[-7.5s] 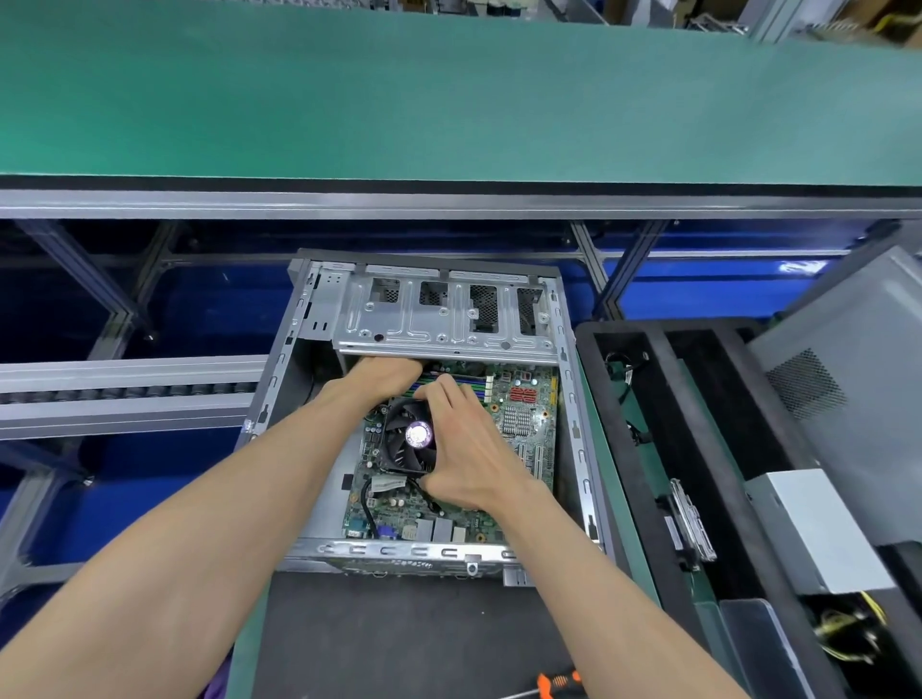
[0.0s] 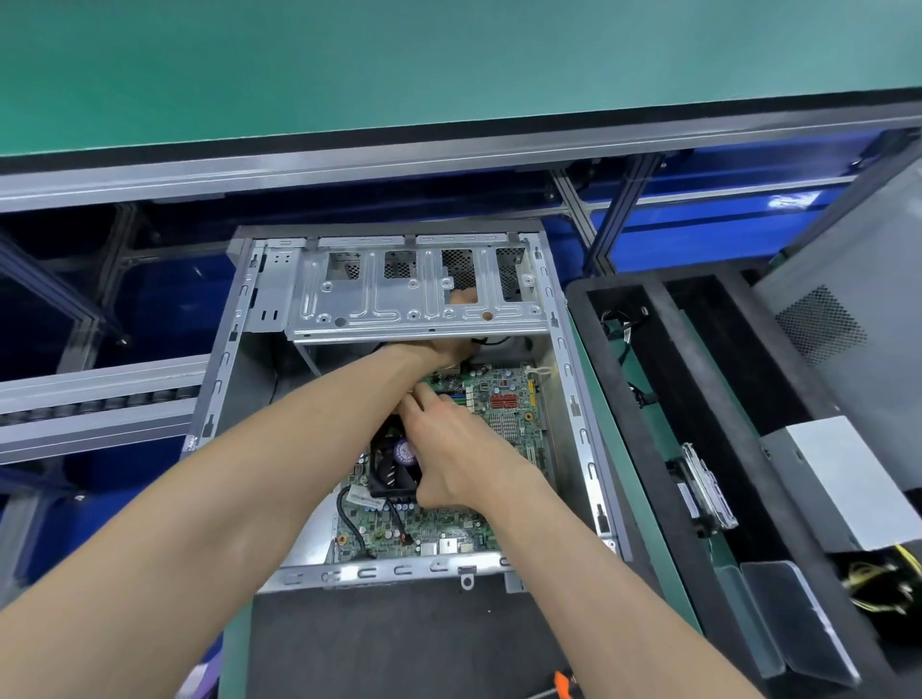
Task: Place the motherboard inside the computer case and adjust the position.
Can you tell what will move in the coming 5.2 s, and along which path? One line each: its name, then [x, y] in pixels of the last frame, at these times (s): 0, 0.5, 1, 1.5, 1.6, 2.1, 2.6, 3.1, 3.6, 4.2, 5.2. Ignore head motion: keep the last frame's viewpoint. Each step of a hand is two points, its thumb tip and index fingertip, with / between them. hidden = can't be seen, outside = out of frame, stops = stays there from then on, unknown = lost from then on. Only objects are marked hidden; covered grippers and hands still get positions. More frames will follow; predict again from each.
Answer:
black cable with orange connector: hidden hidden [433, 356] [358, 378] [359, 386] [375, 386] [376, 385] [379, 386] [377, 385] [376, 386] [359, 372]
right hand: [425, 469]/[407, 406] [430, 471]/[408, 413] [436, 474]/[412, 426] [419, 503]/[404, 415] [418, 508]/[407, 416] [414, 515]/[409, 411] [417, 513]/[409, 416] [422, 511]/[417, 423] [418, 511]/[414, 413] stops

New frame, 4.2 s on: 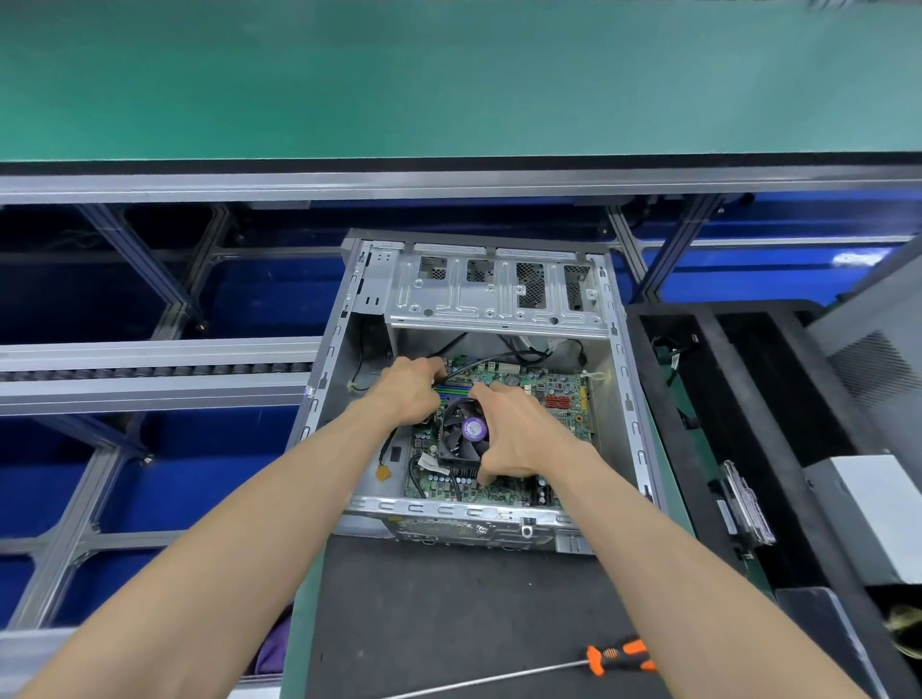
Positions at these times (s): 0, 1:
black cable with orange connector: [447, 373] [433, 360]
left hand: [425, 393]/[442, 372] [422, 361]/[419, 368]

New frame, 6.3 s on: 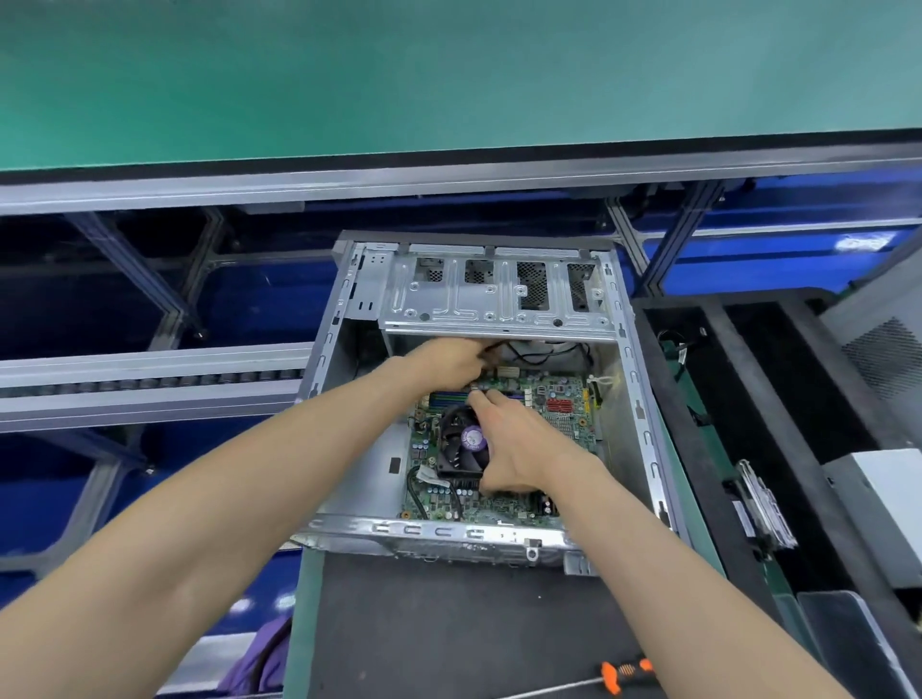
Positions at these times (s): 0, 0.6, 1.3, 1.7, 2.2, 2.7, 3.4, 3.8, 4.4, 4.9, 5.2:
green motherboard with CPU fan: [500, 447] [502, 446] [502, 446] [502, 446] [502, 446] [502, 446] [502, 446] [499, 407] [502, 406] stops
open metal computer case: [478, 396] [478, 396] [478, 396] [478, 396] [478, 396] [475, 402] [475, 344] stops
black cable with orange connector: [484, 352] [435, 370] [441, 368] [439, 365] [451, 334] stops
black cable with yellow connector: [583, 349] [579, 351] [561, 352] [520, 361] [547, 380] [544, 351] stops
left hand: [494, 354]/[501, 341] [409, 388]/[408, 388] [410, 387]/[411, 390] [413, 389]/[412, 389] [392, 349]/[393, 367] [425, 299]/[420, 310] [400, 247]/[406, 249] [396, 253]/[404, 262] [393, 256]/[397, 256] stops
right hand: [485, 475]/[470, 405] [556, 386]/[551, 391] [565, 358]/[556, 362] [510, 382]/[502, 366] [567, 351]/[559, 337] [610, 357]/[636, 344] [632, 317]/[655, 243] [459, 460]/[448, 347] [470, 446]/[453, 357] [481, 448]/[460, 359] [478, 453]/[459, 366]

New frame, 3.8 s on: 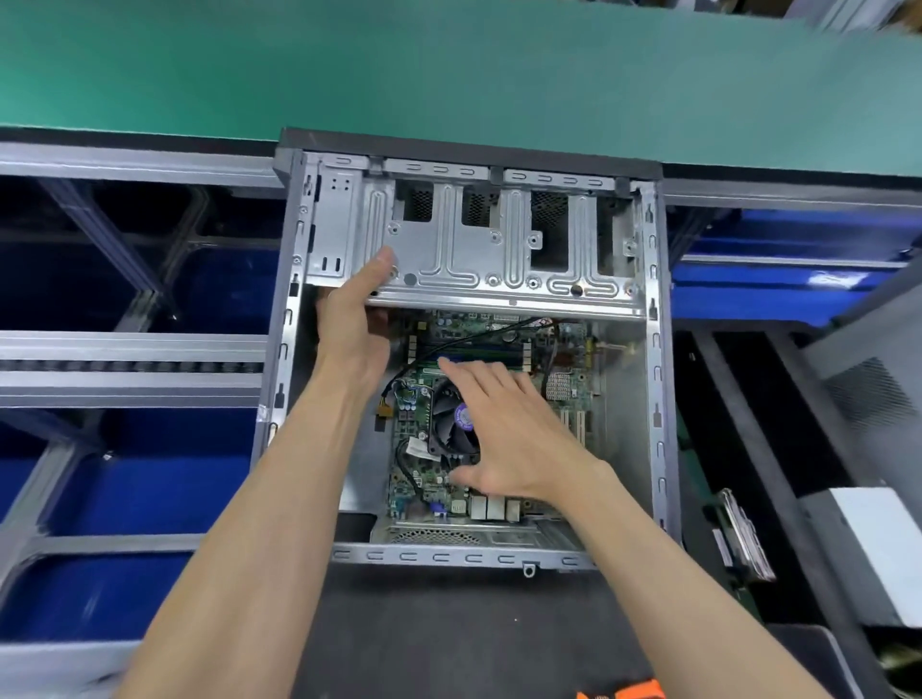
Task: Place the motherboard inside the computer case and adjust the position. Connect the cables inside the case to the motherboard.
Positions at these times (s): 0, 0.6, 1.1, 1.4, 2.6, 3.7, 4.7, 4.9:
green motherboard with CPU fan: [490, 421] [492, 420] [500, 421] [498, 422] [498, 448] [501, 463] [501, 517] [502, 542]
open metal computer case: [473, 355] [473, 353] [470, 351] [471, 354] [475, 393] [473, 408] [474, 456] [473, 478]
black cable with white label: [402, 457] [402, 457] [402, 457] [402, 457] [402, 457] [421, 514] [409, 587] [408, 621]
left hand: [397, 253]/[405, 264] [395, 256]/[398, 256] [393, 255]/[400, 260] [394, 249]/[398, 252] [412, 276]/[389, 295] [411, 485]/[409, 485] [408, 552]/[416, 554] [416, 584]/[423, 585]
right hand: [446, 474]/[443, 355] [457, 460]/[447, 366] [468, 462]/[454, 369] [465, 467]/[452, 376] [465, 494]/[450, 398] [459, 502]/[447, 400] [468, 562]/[449, 460] [464, 588]/[446, 476]

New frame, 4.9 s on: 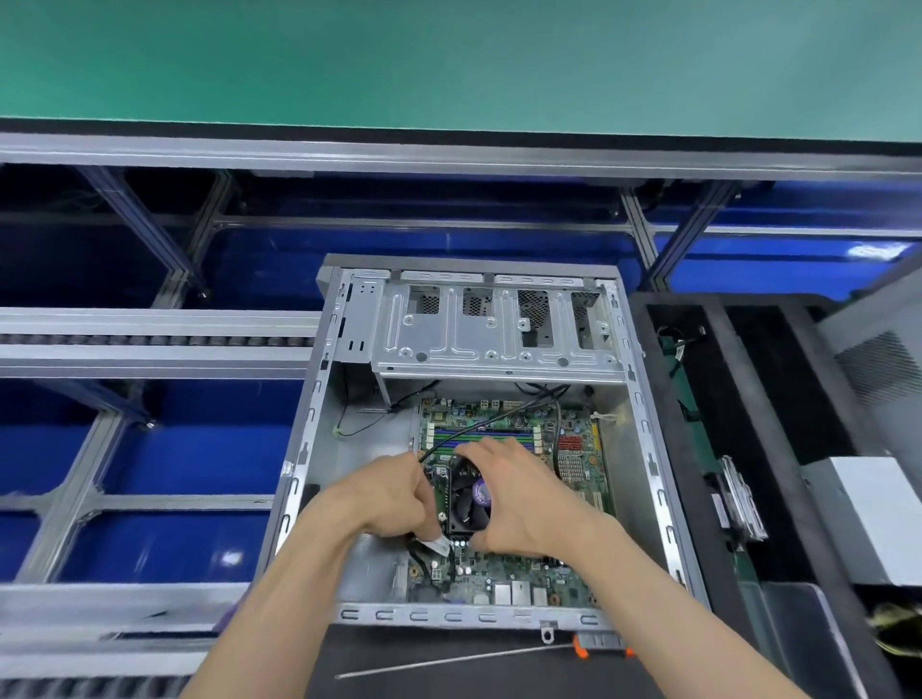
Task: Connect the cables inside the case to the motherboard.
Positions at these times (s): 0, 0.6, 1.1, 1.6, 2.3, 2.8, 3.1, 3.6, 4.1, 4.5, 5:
left hand: [430, 532]/[435, 532] [425, 532]/[435, 532] [429, 538]/[434, 536] [428, 535]/[431, 537] [432, 536]/[428, 534] [420, 534]/[421, 527] [417, 535]/[406, 522] [420, 530]/[420, 529] [425, 532]/[426, 538] [430, 535]/[421, 539] [429, 534]/[425, 529]
right hand: [472, 536]/[457, 439] [464, 567]/[484, 568] [451, 578]/[476, 570] [449, 576]/[474, 578] [447, 577]/[469, 566] [462, 575]/[460, 572] [451, 570]/[452, 550] [463, 586]/[469, 575] [457, 581]/[467, 579] [455, 580]/[475, 579] [451, 574]/[472, 573]

